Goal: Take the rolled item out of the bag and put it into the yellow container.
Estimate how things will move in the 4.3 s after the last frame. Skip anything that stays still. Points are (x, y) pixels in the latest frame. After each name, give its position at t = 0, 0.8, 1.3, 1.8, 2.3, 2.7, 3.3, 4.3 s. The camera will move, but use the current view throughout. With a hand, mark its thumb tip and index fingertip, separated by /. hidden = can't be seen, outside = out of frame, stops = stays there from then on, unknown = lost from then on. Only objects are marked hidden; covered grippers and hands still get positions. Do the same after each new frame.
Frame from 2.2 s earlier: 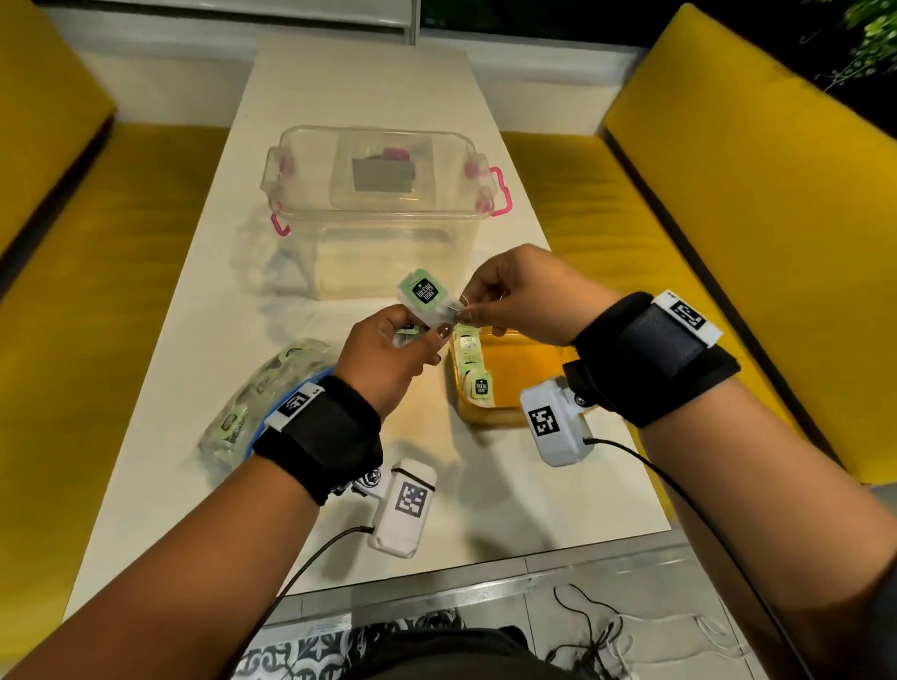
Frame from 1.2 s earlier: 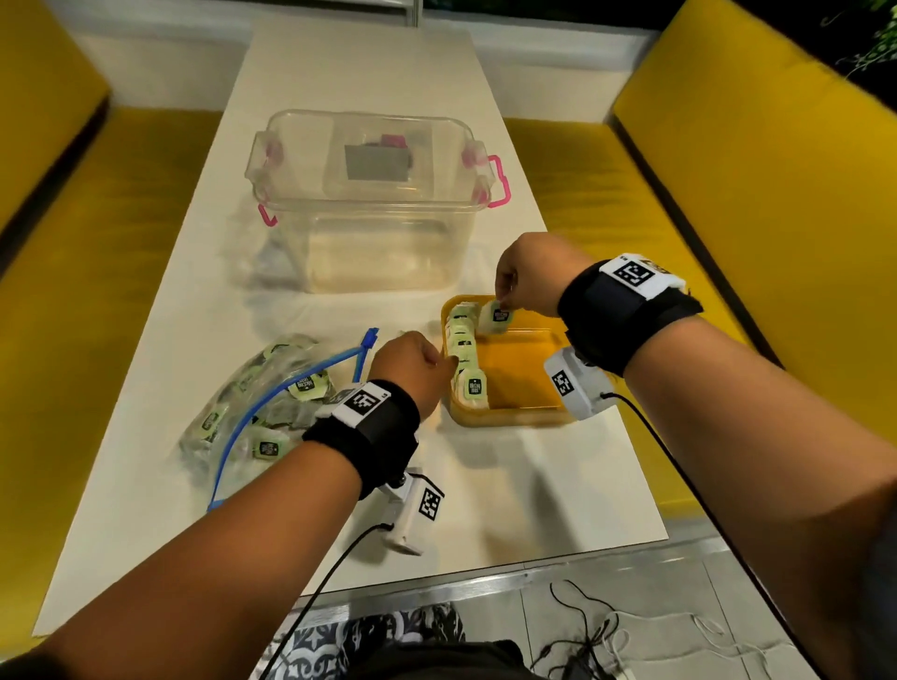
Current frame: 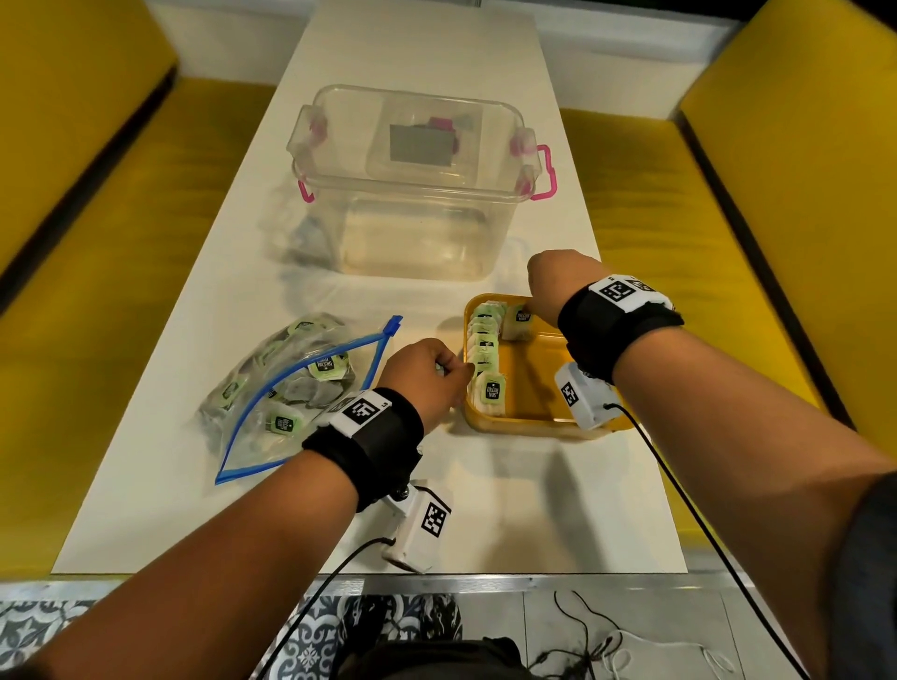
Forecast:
tea bag with green tag: hidden (448, 294) (445, 280) (438, 277) (459, 305) (503, 317) (519, 330) (509, 328)
left hand: (471, 361)/(460, 372) (455, 326)/(450, 302) (447, 315)/(449, 310) (453, 308)/(452, 288) (451, 290)/(454, 304) (486, 340)/(469, 320) (477, 364)/(464, 355) (396, 245)/(397, 251)
right hand: (528, 302)/(536, 290) (473, 275)/(466, 281) (443, 274)/(455, 266) (466, 281)/(471, 281) (461, 299)/(469, 274) (523, 289)/(518, 290) (529, 311)/(529, 310) (415, 293)/(438, 292)

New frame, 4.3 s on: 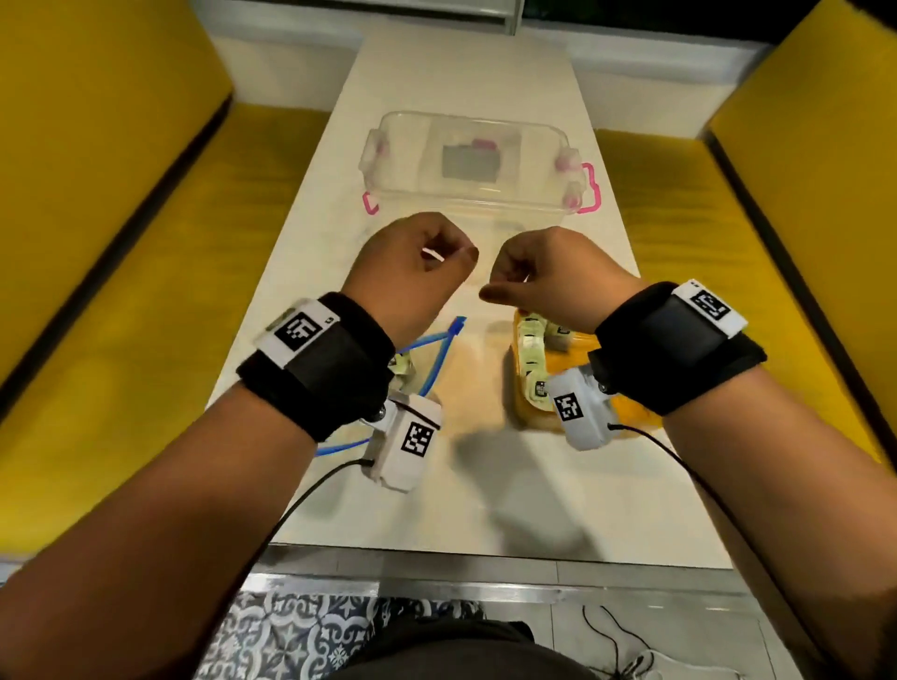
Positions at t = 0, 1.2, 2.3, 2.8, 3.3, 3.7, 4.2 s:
clear zip bag with blue seal: (409, 370) (352, 362) (365, 351) (412, 378) stops
bunch of white tea bags: hidden hidden (359, 320) (408, 262) (436, 295) (443, 298) (436, 307)
left hand: (473, 249)/(473, 254) (306, 363)/(338, 310) (308, 320)/(332, 279) (322, 270)/(354, 269) (416, 241)/(468, 266) (450, 292)/(465, 279) (446, 314)/(449, 275)
right hand: (482, 292)/(501, 292) (349, 370)/(349, 360) (361, 309)/(369, 315) (413, 254)/(422, 259) (433, 290)/(456, 281) (474, 293)/(491, 279) (507, 321)/(474, 305)

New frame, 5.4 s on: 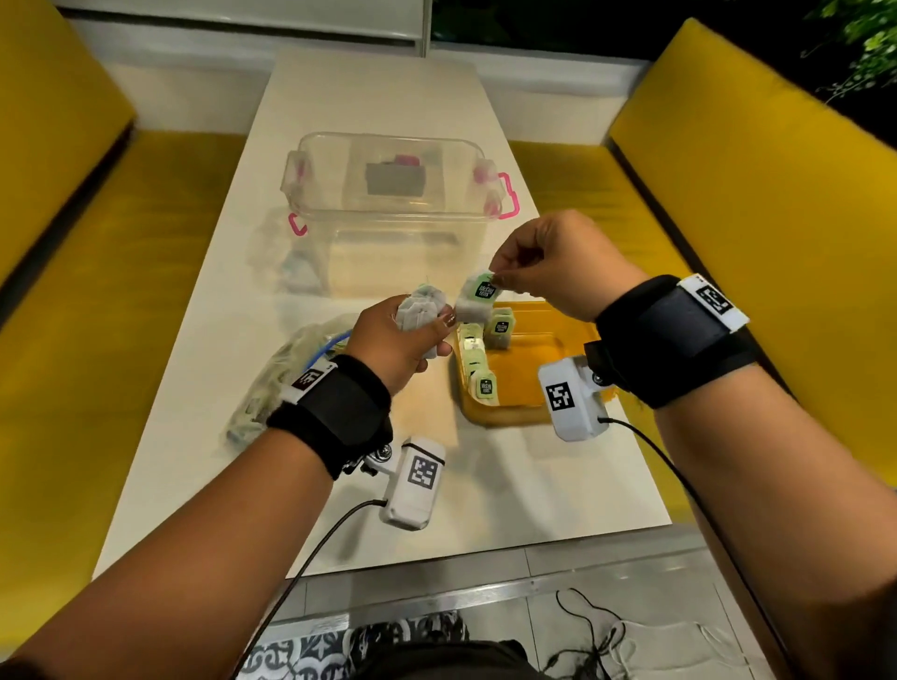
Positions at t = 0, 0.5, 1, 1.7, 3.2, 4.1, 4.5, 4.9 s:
bunch of white tea bags: (422, 317) (442, 331) (443, 336) (429, 328) (399, 313) stops
tea bag with green tag: (476, 297) (512, 336) (499, 336) stops
left hand: (452, 317)/(444, 313) (469, 345)/(448, 345) (464, 348)/(450, 348) (424, 303)/(451, 317) (432, 323)/(428, 316) (436, 334)/(430, 322) (438, 328)/(430, 326) (439, 324)/(431, 322)
right hand: (494, 277)/(493, 274) (523, 323)/(521, 321) (510, 313)/(509, 313) (484, 295)/(493, 294) (454, 285)/(452, 288) (441, 291)/(441, 295) (441, 282)/(440, 284) (443, 281)/(441, 282)

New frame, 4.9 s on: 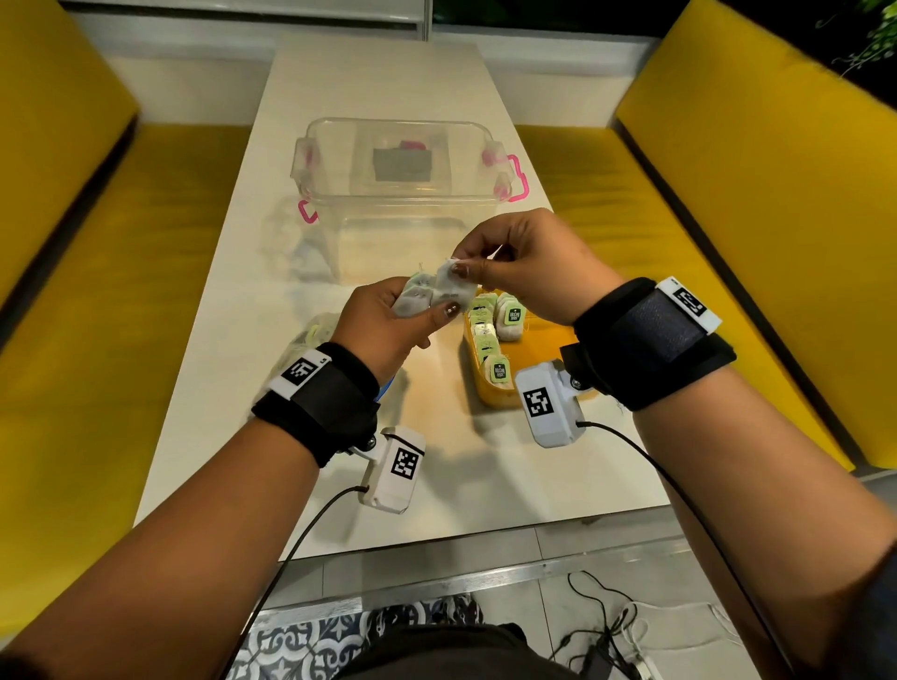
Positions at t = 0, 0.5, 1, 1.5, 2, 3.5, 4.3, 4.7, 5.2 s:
bunch of white tea bags: (415, 296) (416, 294) (415, 294) (428, 308) (442, 300) (452, 331) (446, 304) (443, 296) (455, 293)
tea bag with green tag: (454, 285) (455, 284) (462, 283) (446, 292) (491, 286) (511, 327) stops
left hand: (454, 305)/(445, 304) (453, 308)/(448, 300) (446, 307)/(445, 302) (423, 259)/(450, 287) (470, 310)/(466, 309) (478, 341)/(458, 342) (464, 304)/(472, 292) (457, 296)/(463, 293) (469, 301)/(483, 299)
right hand: (457, 262)/(454, 264) (461, 262)/(458, 264) (469, 261)/(471, 266) (457, 263)/(457, 268) (496, 271)/(485, 252) (516, 292)/(508, 297) (474, 301)/(470, 289) (498, 276)/(475, 272) (502, 280)/(499, 277)

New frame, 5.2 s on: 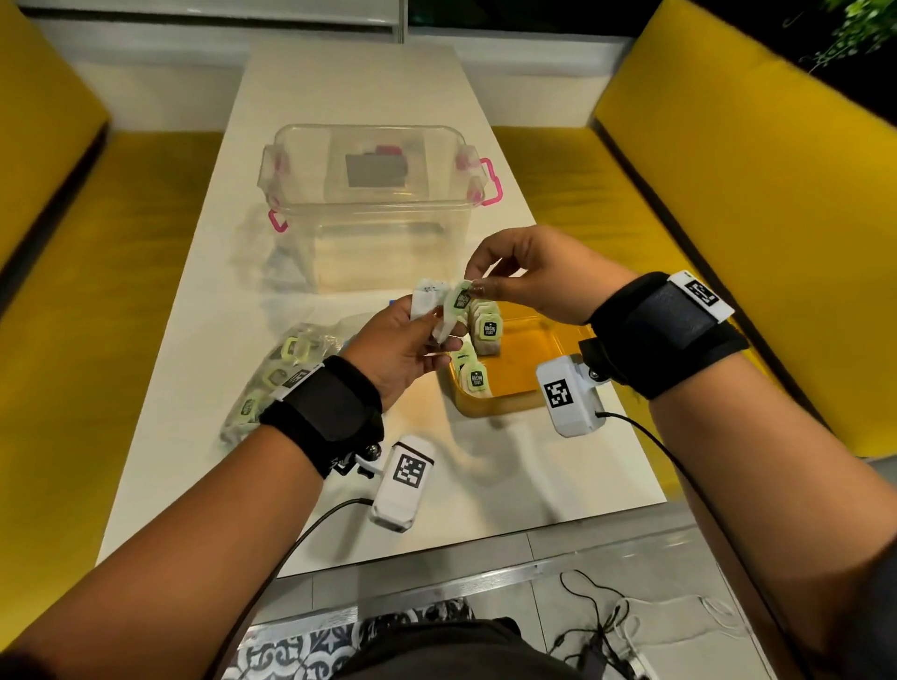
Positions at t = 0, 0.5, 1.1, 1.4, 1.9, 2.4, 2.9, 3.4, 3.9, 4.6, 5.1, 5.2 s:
bunch of white tea bags: (426, 301) (426, 303) (425, 331) (427, 343) (425, 338) hidden hidden hidden hidden hidden hidden hidden
tea bag with green tag: (454, 308) (469, 291) (500, 335) (494, 342) (488, 335) (488, 335) (488, 335) (488, 335) hidden hidden hidden hidden
tea bag with green tag: hidden hidden hidden hidden hidden (444, 322) (442, 296) (465, 305) (494, 353) (487, 340) stops
left hand: (441, 309)/(454, 306) (462, 311)/(457, 301) (452, 345)/(429, 340) (451, 356)/(435, 347) (440, 345)/(434, 346) (431, 317)/(456, 313) (427, 316)/(426, 304) (452, 335)/(441, 321) (456, 356)/(445, 343) (455, 347)/(441, 339) (223, 365)/(234, 361) (216, 406)/(223, 390)
right hand: (471, 287)/(468, 284) (481, 268)/(482, 266) (506, 314)/(506, 315) (498, 326)/(504, 325) (503, 310)/(503, 312) (443, 302)/(444, 299) (444, 265)/(451, 274) (481, 283)/(473, 282) (499, 336)/(502, 333) (486, 302)/(493, 297) (324, 380)/(326, 388) (315, 391)/(317, 400)

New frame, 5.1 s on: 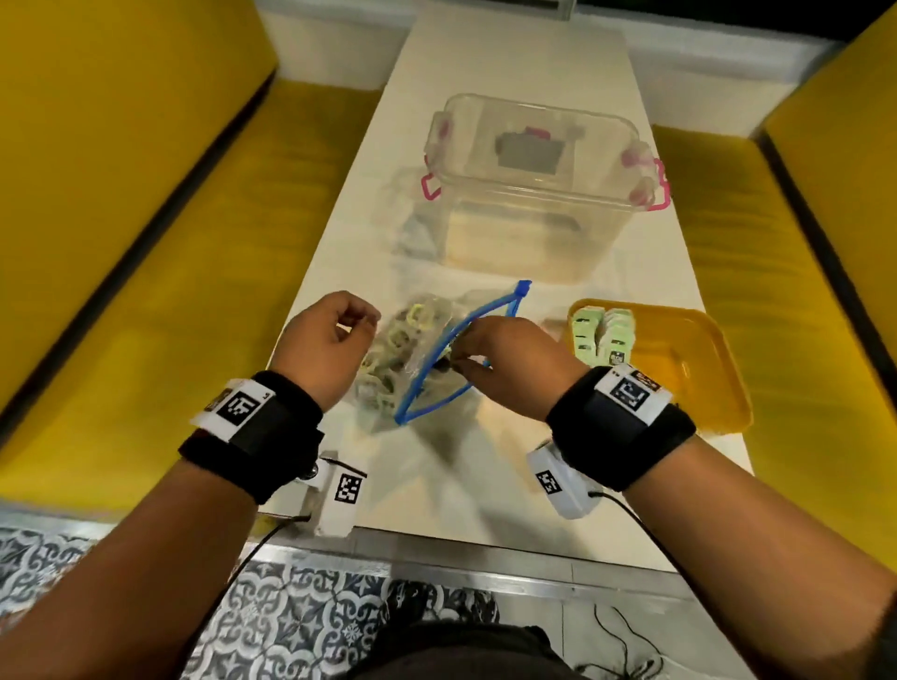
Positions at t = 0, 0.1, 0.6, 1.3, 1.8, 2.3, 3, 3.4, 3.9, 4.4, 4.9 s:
clear zip bag with blue seal: (423, 356) (423, 356) (406, 360) (416, 362) (532, 383) stops
bunch of green-tagged tea bags: hidden hidden hidden hidden (510, 346) (535, 332) (560, 322) (560, 296) (556, 301) (557, 296) (569, 306)
tea bag with green tag: hidden hidden hidden hidden hidden hidden hidden hidden (607, 264) (630, 271) (603, 264)
left hand: (370, 319)/(381, 318) (351, 355)/(359, 342) (374, 389)/(368, 355) (362, 372)/(355, 366) (363, 367)/(354, 341) (477, 346)/(463, 334) (525, 201)/(579, 280) (581, 298)/(597, 295) (574, 284)/(595, 293) (574, 290)/(588, 272) (596, 292)/(603, 283)
right hand: (458, 357)/(453, 364) (444, 365)/(439, 373) (388, 383)/(397, 390) (457, 367)/(466, 371) (525, 348)/(522, 341) (547, 331)/(536, 317) (575, 317)/(557, 307) (578, 293)/(567, 252) (626, 251)/(617, 256) (643, 232)/(623, 231) (607, 234)/(606, 217)

